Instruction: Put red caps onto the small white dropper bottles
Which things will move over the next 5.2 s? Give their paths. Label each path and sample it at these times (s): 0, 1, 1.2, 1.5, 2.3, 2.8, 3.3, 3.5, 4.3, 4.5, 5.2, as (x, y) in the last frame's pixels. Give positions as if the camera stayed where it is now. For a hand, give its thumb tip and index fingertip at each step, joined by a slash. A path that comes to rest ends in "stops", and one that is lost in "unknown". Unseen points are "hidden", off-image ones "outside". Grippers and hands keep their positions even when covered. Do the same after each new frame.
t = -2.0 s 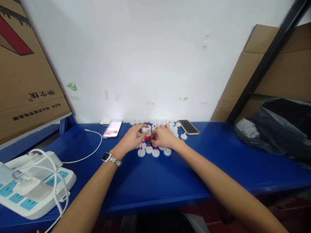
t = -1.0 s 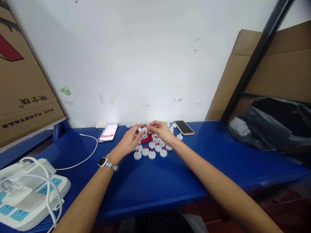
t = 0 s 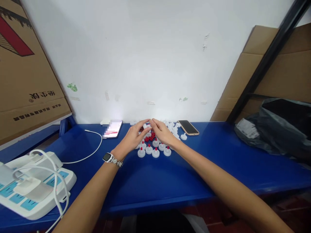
white dropper top: (136, 122) (136, 122) (136, 122) (137, 121) (146, 130) (146, 129) (148, 130) (148, 127) (149, 119) (155, 122) hidden
small red cap: hidden hidden hidden hidden (149, 138) (151, 129) (153, 126) (152, 125) hidden hidden hidden
left hand: (151, 128)/(151, 120) (133, 135)/(138, 126) (132, 133)/(137, 126) (134, 129)/(136, 125) (149, 132)/(147, 129) (151, 131)/(149, 129) (153, 131)/(153, 129) (152, 128)/(152, 125) (146, 124)/(148, 119) (147, 127)/(147, 128) (136, 128)/(139, 128)
right hand: (150, 120)/(152, 129) (140, 120)/(138, 121) (138, 121)/(138, 120) (137, 118)/(137, 119) (150, 144)/(151, 143) (150, 130)/(151, 132) (152, 124)/(155, 127) (153, 122)/(156, 125) (153, 118)/(154, 123) (154, 119)/(154, 120) (145, 118)/(147, 119)

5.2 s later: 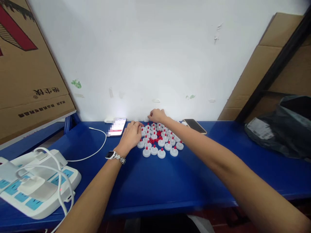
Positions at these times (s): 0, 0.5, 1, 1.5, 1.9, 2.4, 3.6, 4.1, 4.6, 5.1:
white dropper top: (150, 118) (145, 118) (145, 123) (147, 125) (153, 125) (155, 120) hidden hidden hidden hidden
white dropper top: (136, 121) (136, 121) (136, 121) (136, 121) (136, 121) (136, 121) (136, 121) (135, 121) (146, 124) (147, 126)
small red cap: hidden hidden (158, 135) (155, 135) (156, 123) hidden hidden hidden hidden hidden
left hand: (141, 126)/(143, 127) (143, 126)/(142, 122) (149, 123)/(150, 122) (150, 123)/(152, 121) (152, 123)/(156, 122) (152, 120)/(157, 117) (135, 131)/(138, 132) (137, 133)/(138, 134) (149, 124)/(149, 123) (150, 125)/(152, 125)
right hand: (149, 116)/(151, 118) (145, 115)/(146, 116) (154, 138)/(154, 139) (154, 135)/(154, 136) (157, 122)/(157, 124) (159, 119)/(158, 128) (144, 117)/(145, 119) (135, 120)/(136, 120) (153, 122)/(152, 130) (155, 143)/(157, 144)

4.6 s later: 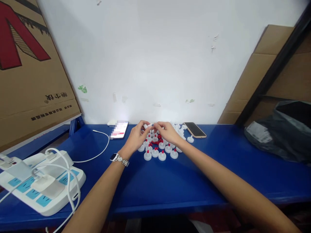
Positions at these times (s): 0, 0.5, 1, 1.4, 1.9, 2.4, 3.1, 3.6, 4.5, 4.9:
white dropper top: (148, 127) (149, 128) (155, 129) (156, 126) (144, 129) (142, 134) hidden hidden hidden hidden
white dropper top: hidden hidden hidden hidden hidden hidden (160, 122) (160, 124) (150, 127) (152, 128)
small red cap: hidden (155, 144) (156, 126) (156, 125) (147, 127) hidden hidden hidden hidden hidden
left hand: (151, 127)/(151, 126) (152, 127)/(153, 128) (155, 127)/(156, 131) (153, 124)/(158, 128) (147, 131)/(148, 129) (144, 141)/(142, 141) (158, 126)/(156, 129) (153, 127)/(152, 127) (154, 127)/(155, 127) (156, 127)/(156, 126)
right hand: (154, 125)/(153, 133) (156, 146)/(159, 147) (158, 126)/(159, 128) (158, 124)/(159, 133) (147, 127)/(149, 133) (153, 122)/(155, 128) (160, 122)/(162, 122) (162, 122)/(161, 122) (157, 142)/(158, 143) (162, 130)/(162, 131)

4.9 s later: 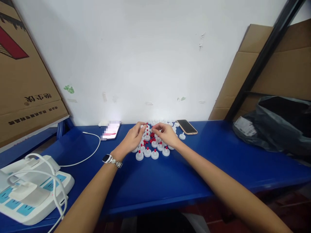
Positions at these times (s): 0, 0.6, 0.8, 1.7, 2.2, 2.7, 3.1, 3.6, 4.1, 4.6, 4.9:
white dropper top: (143, 127) (145, 129) (145, 129) (148, 129) (150, 126) (150, 123) (152, 125) hidden hidden hidden hidden
white dropper top: hidden hidden hidden hidden hidden hidden hidden (153, 122) (148, 124) (143, 129) (144, 130)
small red cap: hidden hidden (153, 146) (152, 127) hidden hidden hidden hidden hidden hidden hidden
left hand: (146, 127)/(147, 126) (149, 129)/(150, 129) (149, 129)/(150, 129) (151, 128)/(151, 130) (149, 125)/(152, 129) (147, 123)/(148, 118) (145, 126)/(146, 129) (147, 127)/(147, 133) (149, 131)/(147, 124) (146, 130)/(145, 128) (148, 132)/(147, 130)
right hand: (153, 130)/(153, 130) (156, 145)/(157, 143) (154, 149)/(155, 148) (153, 125)/(155, 127) (153, 124)/(157, 132) (152, 120)/(155, 129) (154, 122)/(154, 123) (152, 118)/(153, 119) (150, 120)/(151, 123) (156, 140)/(156, 141) (152, 142)/(152, 142)

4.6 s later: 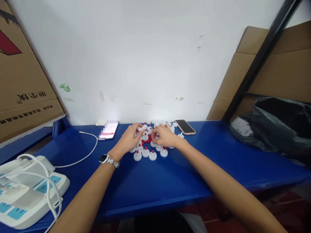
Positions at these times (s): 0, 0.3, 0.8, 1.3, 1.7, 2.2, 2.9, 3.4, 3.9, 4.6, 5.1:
white dropper top: (141, 129) (142, 130) (143, 128) (147, 128) (148, 126) (149, 121) hidden hidden hidden hidden hidden
white dropper top: hidden hidden hidden hidden hidden hidden (150, 122) (148, 119) (143, 127) (144, 127) (146, 127)
small red cap: hidden (149, 139) (152, 123) (151, 125) hidden hidden hidden hidden hidden hidden hidden
left hand: (145, 130)/(144, 128) (147, 131)/(145, 130) (147, 129)/(147, 128) (150, 130)/(150, 130) (149, 127)/(151, 126) (144, 124)/(144, 116) (146, 128)/(147, 130) (144, 129)/(145, 128) (147, 129)/(146, 126) (146, 129)/(146, 126) (150, 129)/(150, 128)
right hand: (155, 140)/(155, 141) (151, 142)/(151, 141) (152, 124)/(152, 124) (150, 122)/(153, 126) (151, 120)/(154, 129) (153, 119)/(154, 125) (149, 121)/(150, 123) (150, 116)/(149, 118) (150, 128)/(149, 131) (150, 130)/(150, 131) (153, 122)/(153, 125)

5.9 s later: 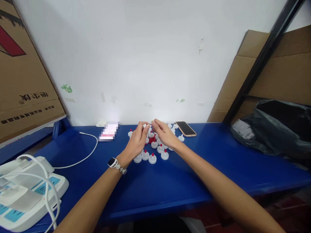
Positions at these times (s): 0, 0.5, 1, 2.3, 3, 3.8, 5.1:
white dropper top: (147, 126) (153, 123) (152, 128) hidden hidden hidden hidden
white dropper top: hidden hidden hidden (152, 120) (141, 129) (147, 128) (153, 128)
small red cap: hidden hidden hidden hidden (145, 143) (152, 126) hidden
left hand: (149, 126)/(150, 127) (148, 127)/(146, 119) (149, 130)/(149, 129) (148, 128)/(148, 127) (143, 130)/(144, 126) (149, 130)/(150, 126) (151, 132)/(151, 130)
right hand: (152, 122)/(156, 130) (156, 120)/(155, 122) (153, 126)/(152, 128) (153, 118)/(153, 119) (146, 145)/(147, 145) (151, 124)/(154, 127) (153, 126)/(153, 128)

